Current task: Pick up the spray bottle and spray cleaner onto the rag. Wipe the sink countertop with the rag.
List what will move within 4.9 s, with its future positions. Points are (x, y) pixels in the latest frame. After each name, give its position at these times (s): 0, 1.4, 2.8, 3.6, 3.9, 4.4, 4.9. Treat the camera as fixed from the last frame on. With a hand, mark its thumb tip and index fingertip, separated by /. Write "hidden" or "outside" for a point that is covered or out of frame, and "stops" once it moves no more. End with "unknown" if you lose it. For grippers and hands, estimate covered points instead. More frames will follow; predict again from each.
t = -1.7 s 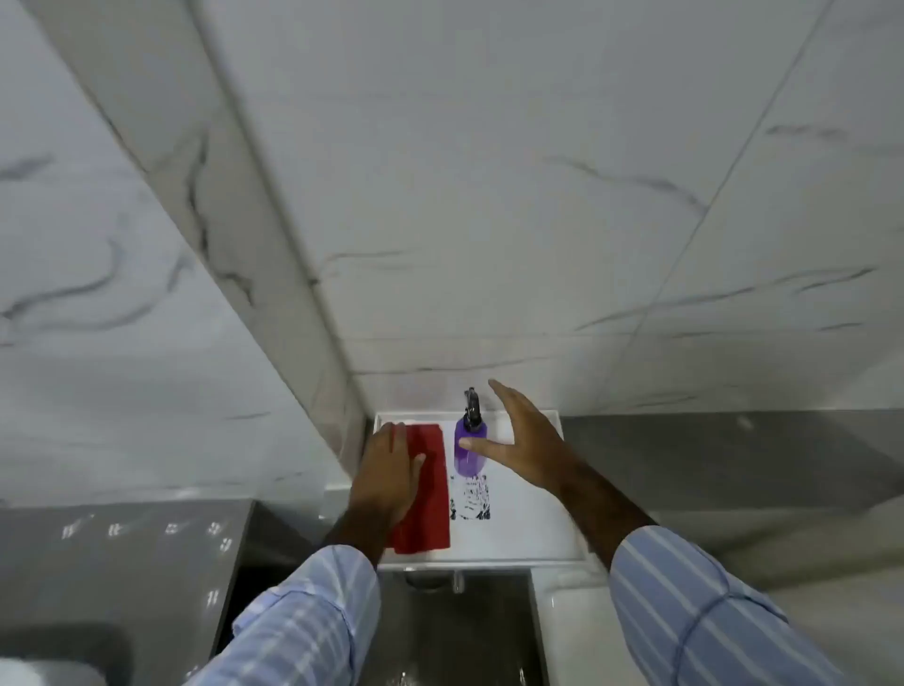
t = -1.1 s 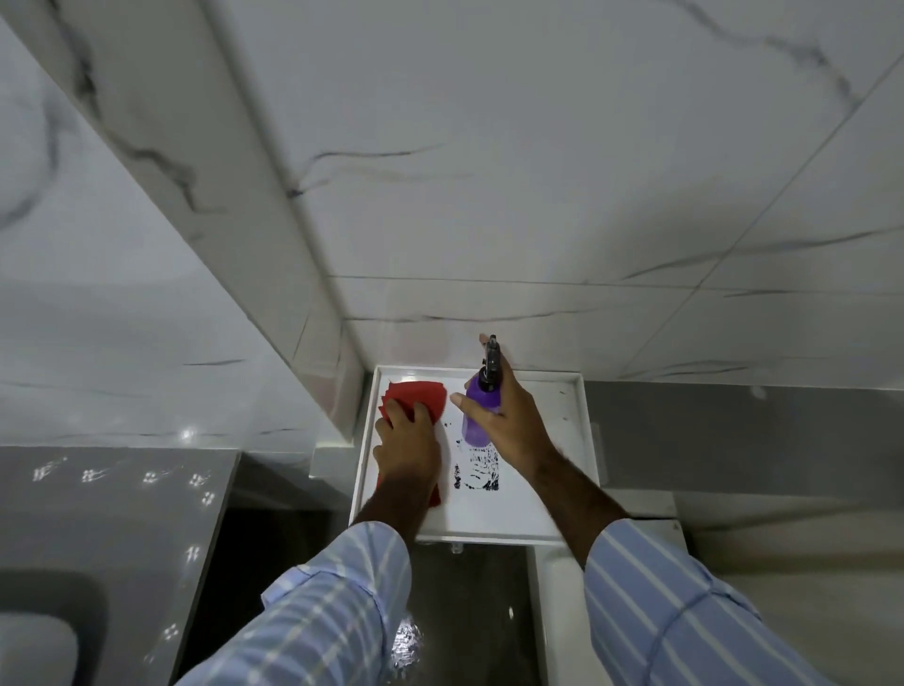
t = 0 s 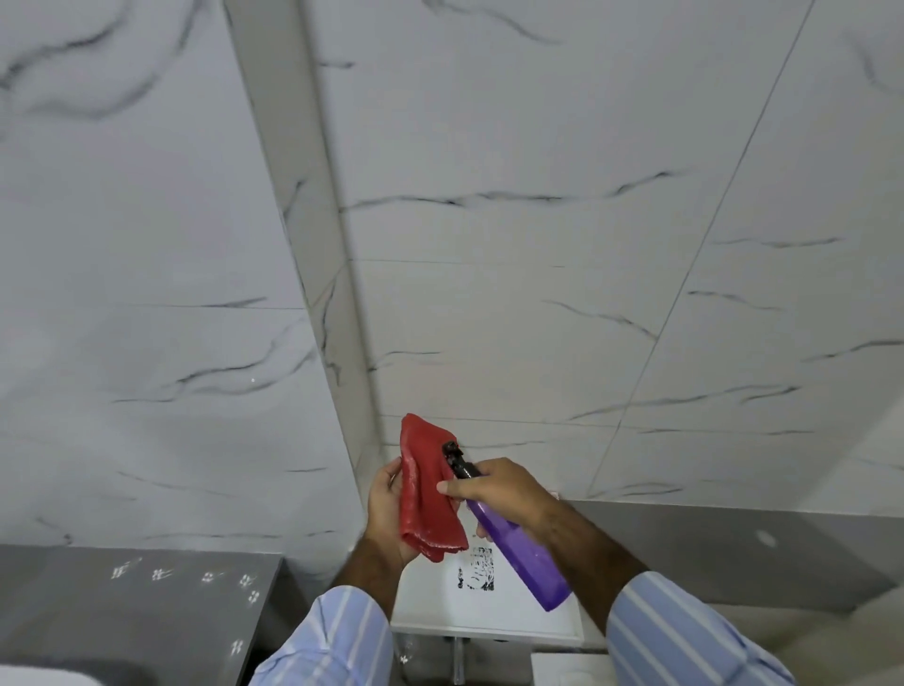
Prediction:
red rag: (428, 487) (415, 497) (361, 595) (46, 631) (29, 571) (84, 585) (78, 597)
purple spray bottle: (511, 537) (490, 513) (480, 548) hidden hidden hidden hidden
left hand: (412, 457)/(446, 464) (401, 472)/(434, 477) (371, 597)/(383, 544) (10, 644)/(13, 643) (4, 582)/(18, 566) (43, 620)/(55, 610) outside
right hand: (436, 490)/(452, 493) (453, 471)/(460, 448) (405, 501)/(395, 477) (116, 599)/(131, 567) (94, 561)/(86, 551) (137, 590)/(134, 572) (64, 621)/(45, 598)

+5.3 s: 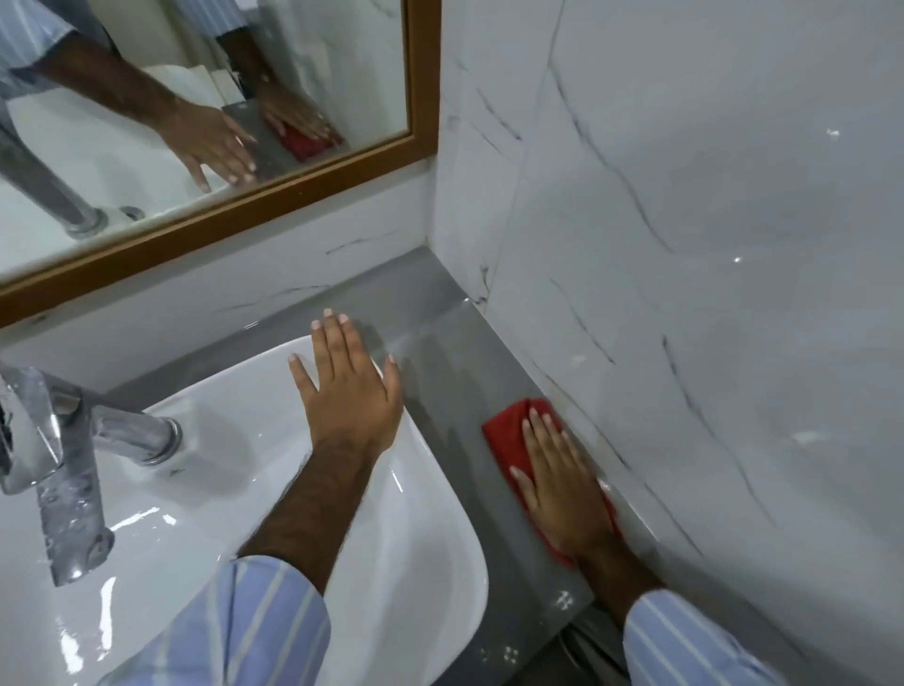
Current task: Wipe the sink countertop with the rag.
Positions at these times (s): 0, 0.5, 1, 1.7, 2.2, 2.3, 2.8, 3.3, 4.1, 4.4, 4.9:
red rag: (544, 474) (548, 459) (550, 556) (538, 568) (519, 610) (462, 664) outside outside outside outside outside
left hand: (388, 355)/(342, 319) (384, 359)/(340, 322) (381, 362)/(338, 326) outside/(277, 621) outside outside outside outside outside unknown
right hand: (516, 469)/(532, 424) (521, 455)/(537, 411) (522, 546)/(536, 494) (506, 565)/(541, 516) (492, 615)/(533, 570) (430, 673)/(473, 614) outside/(404, 683) outside outside outside outside

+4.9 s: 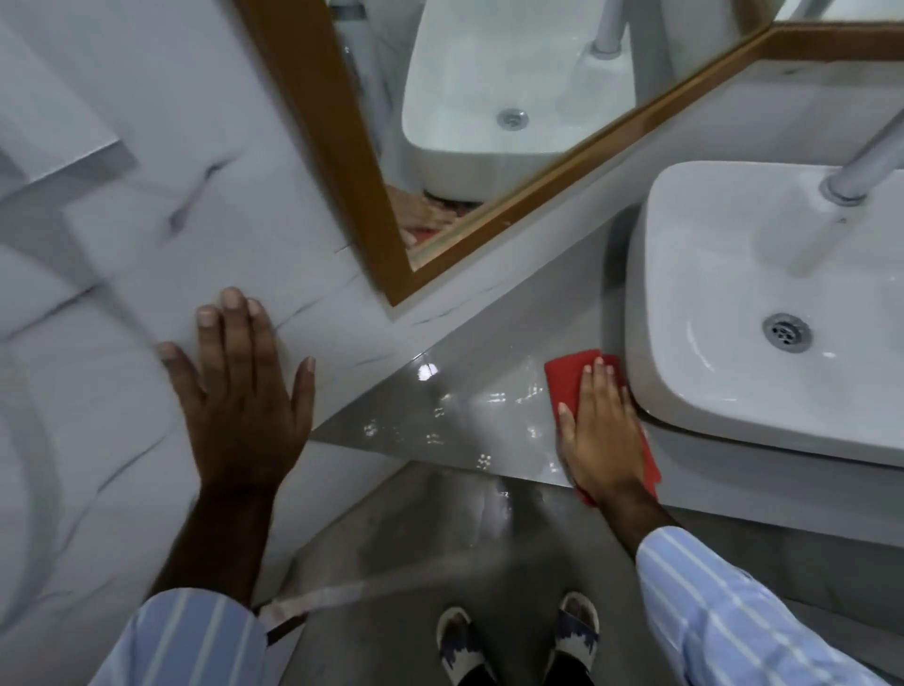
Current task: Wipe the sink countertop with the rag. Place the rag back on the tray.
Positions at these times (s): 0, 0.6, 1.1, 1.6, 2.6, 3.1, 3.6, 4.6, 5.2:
red rag: (597, 421) (562, 385) (523, 408) (482, 422) (558, 440) (523, 441) (551, 445) (683, 407) outside
left hand: (298, 360)/(237, 307) (301, 354)/(240, 300) (299, 353)/(242, 302) (301, 353)/(239, 301) (310, 349)/(242, 303) (308, 353)/(239, 301) (470, 404)/(442, 354) (611, 376)/(606, 352) outside
right hand: (567, 406)/(593, 372) (530, 369)/(554, 335) (487, 398)/(507, 356) (446, 426)/(453, 377) (526, 430)/(551, 392) (494, 441)/(503, 391) (574, 455)/(596, 489) (742, 467)/(751, 443) outside

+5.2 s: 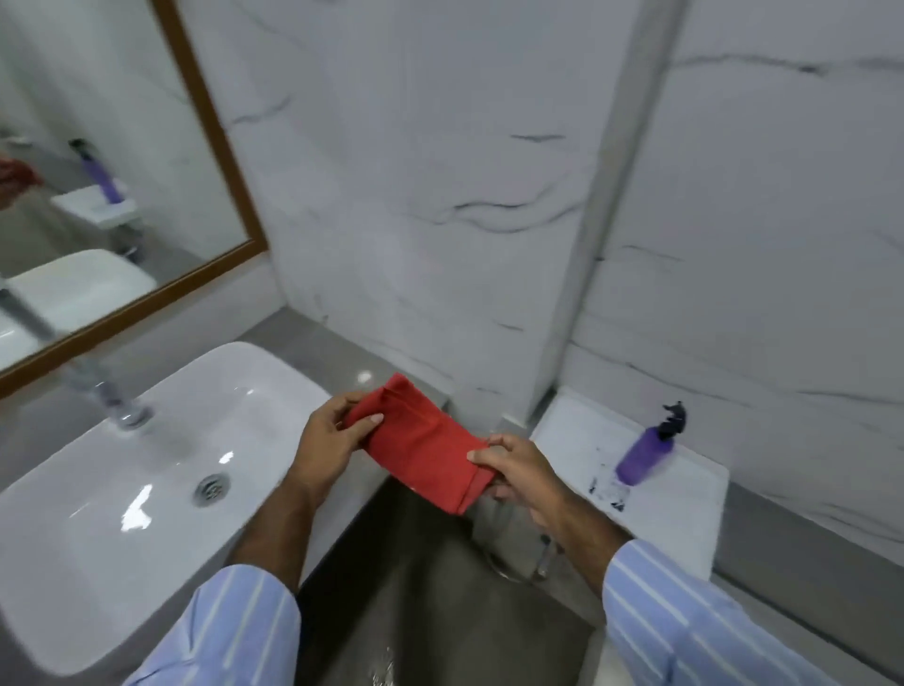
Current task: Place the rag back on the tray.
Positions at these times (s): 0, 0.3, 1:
red rag: (421, 444) (550, 437) (572, 454)
left hand: (379, 420)/(380, 405) (536, 394)/(547, 387) (579, 423)/(592, 409)
right hand: (470, 457)/(474, 452) (565, 482)/(568, 482) (583, 475)/(594, 495)

